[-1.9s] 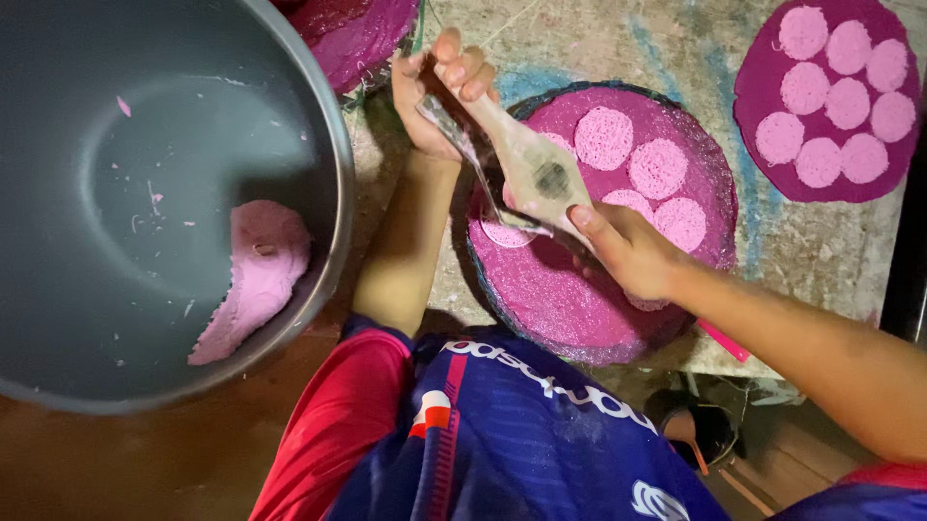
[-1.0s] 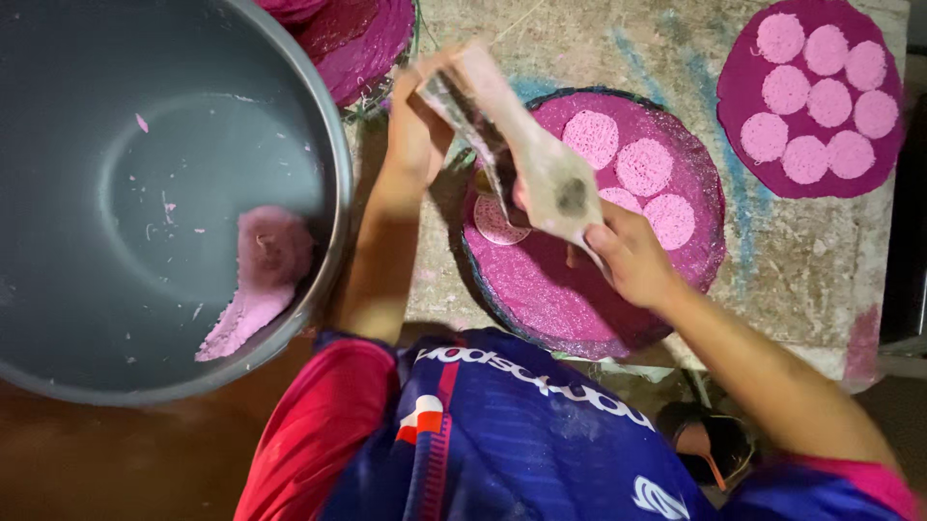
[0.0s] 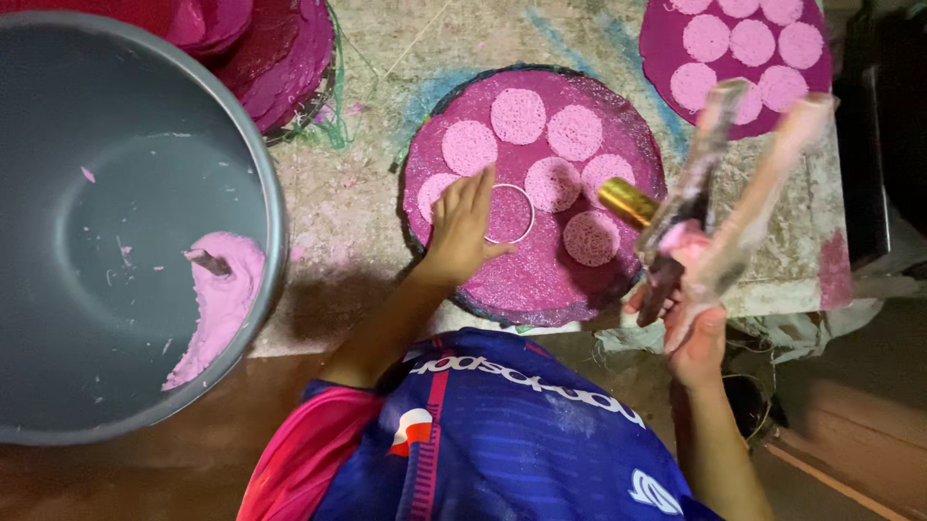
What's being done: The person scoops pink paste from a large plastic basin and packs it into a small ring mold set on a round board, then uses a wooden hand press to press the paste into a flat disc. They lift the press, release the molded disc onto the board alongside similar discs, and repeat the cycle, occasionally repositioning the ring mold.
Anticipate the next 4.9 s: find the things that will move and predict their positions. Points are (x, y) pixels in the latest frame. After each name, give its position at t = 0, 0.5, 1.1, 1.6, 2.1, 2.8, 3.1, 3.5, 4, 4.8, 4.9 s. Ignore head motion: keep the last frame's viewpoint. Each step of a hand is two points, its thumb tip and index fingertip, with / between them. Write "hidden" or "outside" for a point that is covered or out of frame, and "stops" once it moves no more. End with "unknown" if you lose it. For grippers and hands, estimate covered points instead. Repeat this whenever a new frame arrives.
wooden hand press with brass cylinder: (695, 239) (526, 198) (514, 187) (516, 191) (528, 173) (671, 204) (741, 225) (670, 273) (480, 485) outside outside
small white ring mold: (504, 214) (498, 218) (498, 218) (498, 218) (498, 218) (510, 214) (544, 256) (591, 278) (543, 259) stops
flat paste spatula: (210, 262) (210, 262) (210, 262) (210, 262) (210, 262) (210, 262) (210, 262) (210, 262) (210, 262) (210, 262) (231, 255)
left hand: (513, 250)/(488, 162) (395, 109)/(431, 128) (398, 113)/(420, 134) (405, 115)/(427, 138) (410, 97)/(434, 120) (524, 247)/(498, 167) (553, 292)/(540, 210) (664, 312)/(656, 223) (429, 450)/(440, 431) (1, 404)/outside outside
right hand: (726, 317)/(656, 272) (579, 207)/(589, 262) (544, 204)/(570, 212) (549, 201)/(573, 232) (559, 190)/(573, 202) (699, 280)/(648, 252) (757, 302)/(707, 255) (693, 341)/(687, 289) (550, 507)/(531, 421) (115, 318)/(87, 300) (192, 292)/(184, 277)

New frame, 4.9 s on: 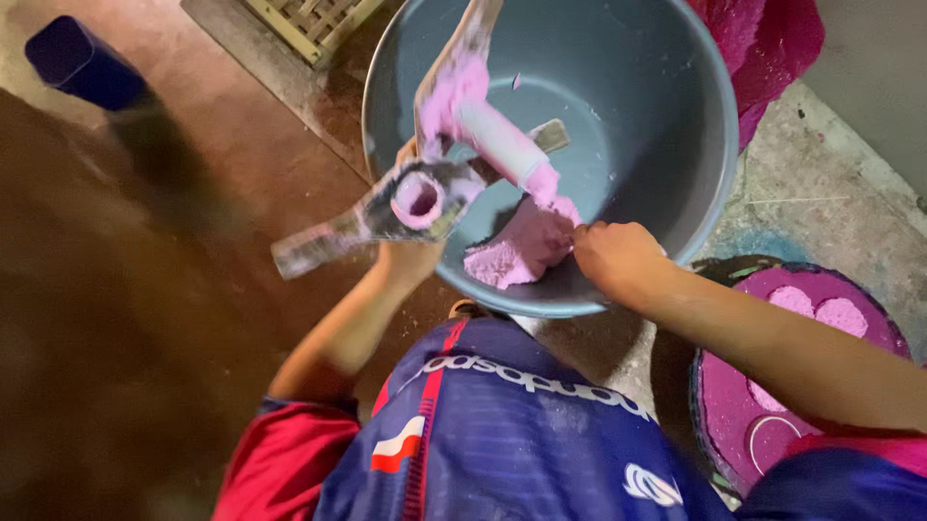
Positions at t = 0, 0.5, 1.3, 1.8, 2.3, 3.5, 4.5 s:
wooden hand press with brass cylinder: (437, 171) (468, 204) (466, 170) (529, 219) (524, 195) (483, 153) (431, 60)
flat paste spatula: (571, 232) (607, 209) (588, 297) (566, 255) (554, 240) (605, 248) (553, 224)
left hand: (462, 198)/(448, 177) (428, 176)/(456, 153) (475, 191)/(455, 142) (526, 235)/(542, 210) (524, 215)/(518, 142) (500, 187)/(495, 141) (456, 114)/(447, 81)
right hand: (590, 252)/(589, 236) (645, 219)/(628, 189) (659, 325)/(627, 291) (608, 299)/(592, 268) (608, 273)/(609, 259) (710, 311)/(698, 270) (571, 240)/(564, 212)

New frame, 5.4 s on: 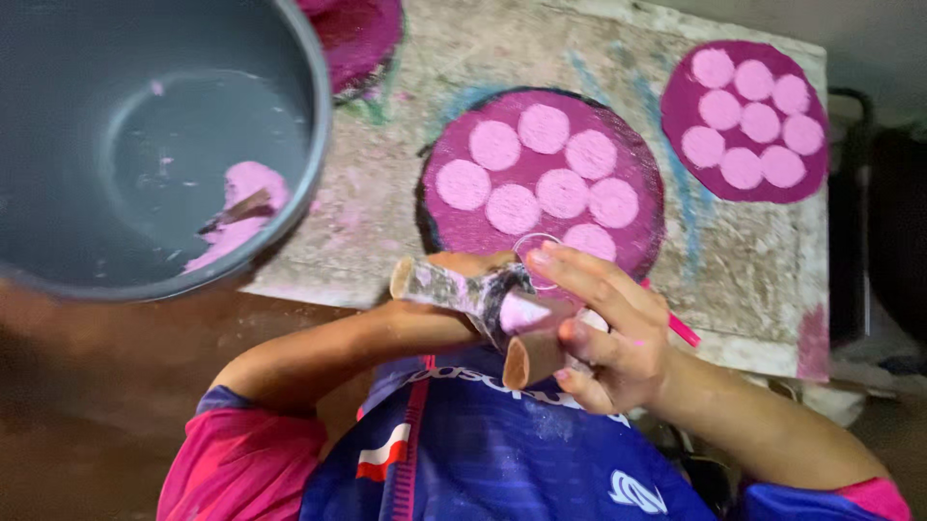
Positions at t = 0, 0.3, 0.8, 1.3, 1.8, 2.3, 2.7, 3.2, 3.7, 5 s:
wooden hand press with brass cylinder: (519, 316) (607, 251) (641, 285) (598, 253) (617, 256) (588, 251) (605, 238) (642, 233) (780, 273) (540, 221)
small white ring mold: (540, 260) (540, 260) (540, 260) (540, 260) (540, 260) (540, 260) (540, 260) (540, 260) (553, 245) (511, 255)
left hand: (524, 331)/(518, 285) (570, 316)/(604, 222) (505, 200)/(538, 184) (471, 154)/(495, 162) (512, 159)/(527, 169) (491, 142)/(504, 154) (508, 130)/(524, 142) (544, 187)/(558, 177) (525, 305)/(539, 207) (400, 145)/(435, 162)
right hand: (559, 375)/(554, 326) (712, 324)/(629, 304) (730, 327)/(664, 340) (672, 288)/(648, 341) (675, 285)/(668, 343) (640, 284)/(635, 345) (658, 270)/(650, 325) (686, 290)/(650, 288) (837, 355)/(762, 269) (593, 240)/(618, 283)

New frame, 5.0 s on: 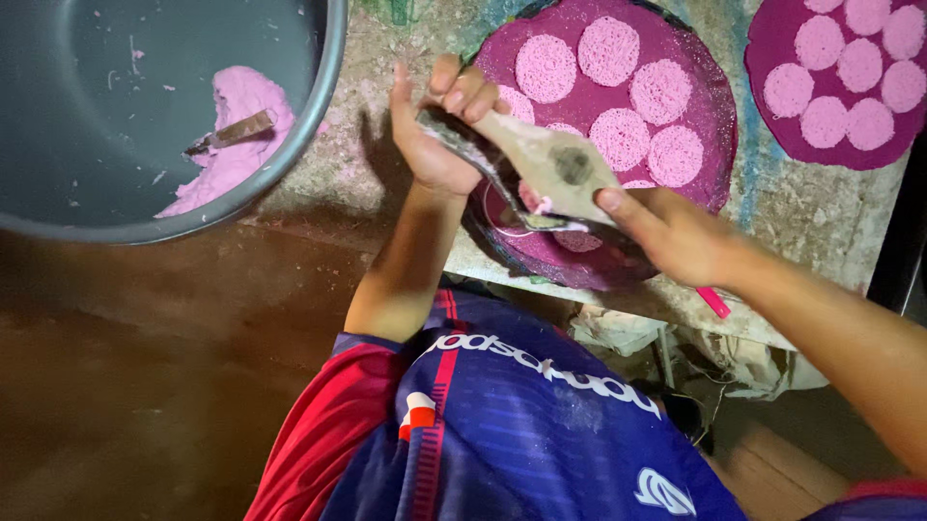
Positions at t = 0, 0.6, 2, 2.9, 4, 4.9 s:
wooden hand press with brass cylinder: (550, 174) (550, 158) (680, 146) outside outside outside
small white ring mold: (513, 208) (513, 208) (515, 203) (378, 190) hidden (389, 194)
round magenta mat with pink discs: (601, 140) (601, 140) (601, 140) (601, 140) (611, 129) (868, 188)
left hand: (395, 68)/(436, 95) (414, 52)/(443, 85) (529, 243)/(500, 169) (401, 216)/(362, 156) (522, 17)/(513, 5) (824, 37)/(828, 13)
right hand: (606, 200)/(624, 244) (590, 187)/(598, 195) (706, 235)/(640, 221) outside (710, 159)/(715, 158) outside

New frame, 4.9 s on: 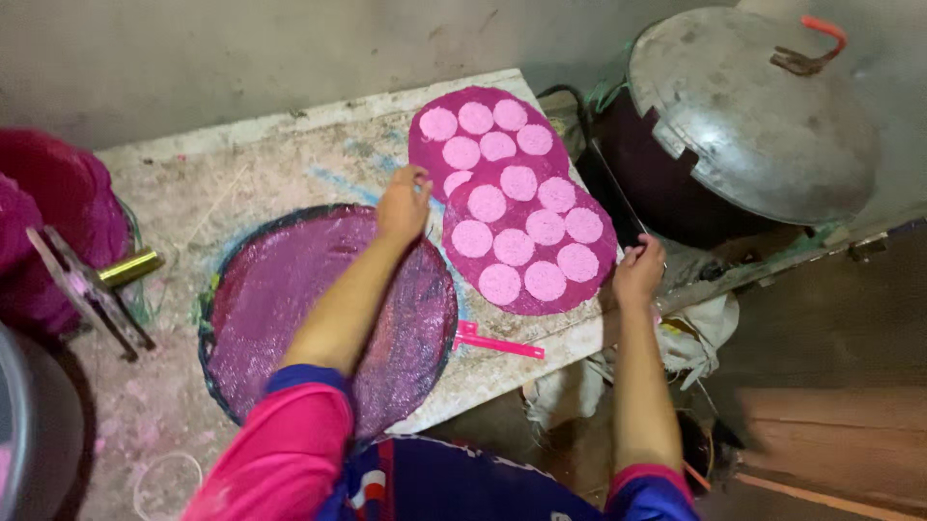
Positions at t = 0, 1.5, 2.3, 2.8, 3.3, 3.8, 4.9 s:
wooden hand press with brass cylinder: (94, 287) (227, 215) outside outside outside outside outside
small white ring mold: (169, 488) (305, 372) (303, 334) stops
flat paste spatula: outside outside outside outside (28, 464) hidden outside
round magenta mat with pink discs: (529, 236) (18, 373) stops
left hand: (435, 176)/(426, 164) (287, 364)/(278, 362) outside outside outside outside outside
right hand: (633, 235)/(642, 222) (269, 265)/(264, 248) outside/(389, 489) (56, 347)/(29, 379) (85, 427)/(89, 416) (86, 402)/(97, 386) outside

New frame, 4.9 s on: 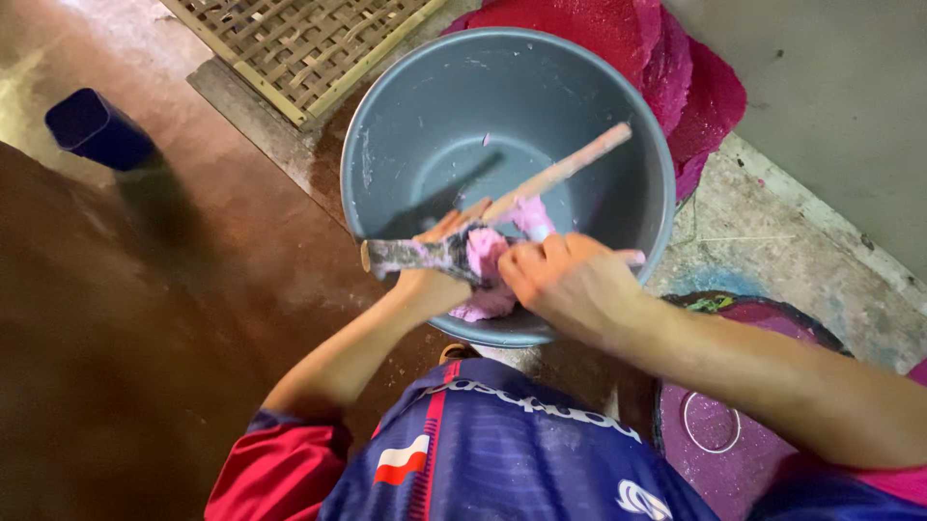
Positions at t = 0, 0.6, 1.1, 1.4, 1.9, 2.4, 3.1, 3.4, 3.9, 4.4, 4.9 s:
wooden hand press with brass cylinder: (485, 239) (450, 207) (412, 153) (426, 152) (420, 183) (435, 165) (453, 187) (397, 155) (473, 236) (480, 231) (444, 177)
flat paste spatula: (500, 260) (502, 243) (481, 221) (474, 227) (562, 138) (558, 156) (596, 194) (532, 241) (491, 255) (493, 252) (485, 221)
left hand: (498, 261)/(504, 216) (454, 230)/(440, 194) (433, 170)/(421, 135) (441, 178)/(425, 145) (399, 239)/(423, 200) (448, 223)/(469, 175) (444, 244)/(464, 210) (427, 200)/(420, 154) (490, 261)/(497, 220) (485, 264)/(492, 201) (449, 188)/(432, 164)
right hand: (529, 278)/(520, 255) (560, 275)/(561, 256) (524, 257)/(509, 221) (514, 260)/(501, 224) (612, 180)/(595, 133) (569, 218)/(563, 181) (628, 232)/(625, 195) (574, 267)/(561, 240) (515, 278)/(513, 256) (527, 276)/(524, 259) (524, 271)/(518, 236)

